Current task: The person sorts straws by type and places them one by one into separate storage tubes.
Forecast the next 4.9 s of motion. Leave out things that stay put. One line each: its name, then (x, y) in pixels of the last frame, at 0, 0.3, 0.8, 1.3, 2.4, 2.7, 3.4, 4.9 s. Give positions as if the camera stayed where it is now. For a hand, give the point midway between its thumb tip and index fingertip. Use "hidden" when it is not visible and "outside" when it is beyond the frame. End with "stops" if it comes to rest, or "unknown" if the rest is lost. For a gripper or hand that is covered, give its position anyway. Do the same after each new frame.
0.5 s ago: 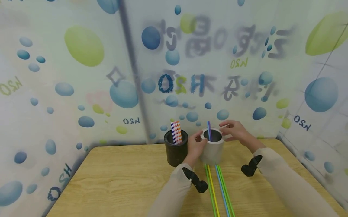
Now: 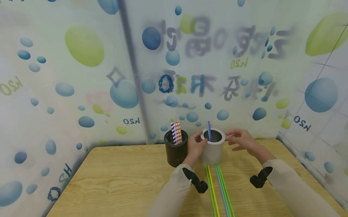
green plastic straw: (227, 192) (227, 192) (227, 192) (227, 192) (228, 192) (228, 192) (230, 192) (231, 172)
right hand: (223, 136) (224, 144) (221, 162) (218, 168) (218, 169) (218, 169) (219, 169) (225, 145)

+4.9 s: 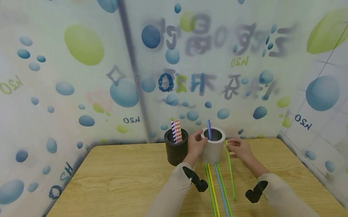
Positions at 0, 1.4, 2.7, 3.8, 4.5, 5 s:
green plastic straw: (231, 171) (221, 125) (218, 126) (212, 130) stops
right hand: (225, 144) (220, 101) (216, 115) (208, 122) (209, 123) (212, 122)

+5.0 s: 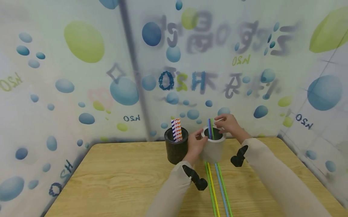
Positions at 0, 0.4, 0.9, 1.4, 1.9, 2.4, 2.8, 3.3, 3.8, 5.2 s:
green plastic straw: (225, 190) (225, 190) (225, 190) (225, 190) (225, 190) (225, 190) (225, 191) (224, 191) (226, 190) (230, 184)
right hand: (213, 121) (216, 127) (221, 138) (221, 149) (219, 162) (217, 165) (217, 166) (216, 167) (216, 167) (222, 160)

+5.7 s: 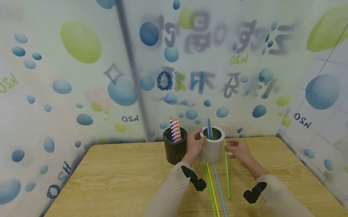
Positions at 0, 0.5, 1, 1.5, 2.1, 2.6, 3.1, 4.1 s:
green plastic straw: (227, 169) (228, 154) (224, 133) (225, 117) (220, 120) (218, 125) (215, 130) (212, 129)
right hand: (223, 144) (224, 129) (224, 110) (227, 96) (221, 102) (216, 115) (212, 121) (210, 122)

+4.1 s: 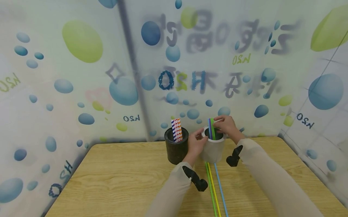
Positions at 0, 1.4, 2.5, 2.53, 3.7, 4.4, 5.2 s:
right hand: (211, 122) (218, 147) (213, 166) (213, 166) (212, 169) (214, 168) (217, 160)

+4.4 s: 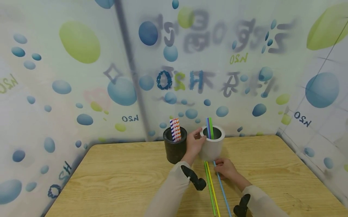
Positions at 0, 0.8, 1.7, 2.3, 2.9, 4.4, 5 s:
light blue plastic straw: (222, 189) (224, 184) (227, 169) (226, 153) (222, 135) (218, 120) (216, 125)
right hand: (213, 167) (216, 159) (220, 143) (220, 129) (218, 114) (215, 107) (214, 117)

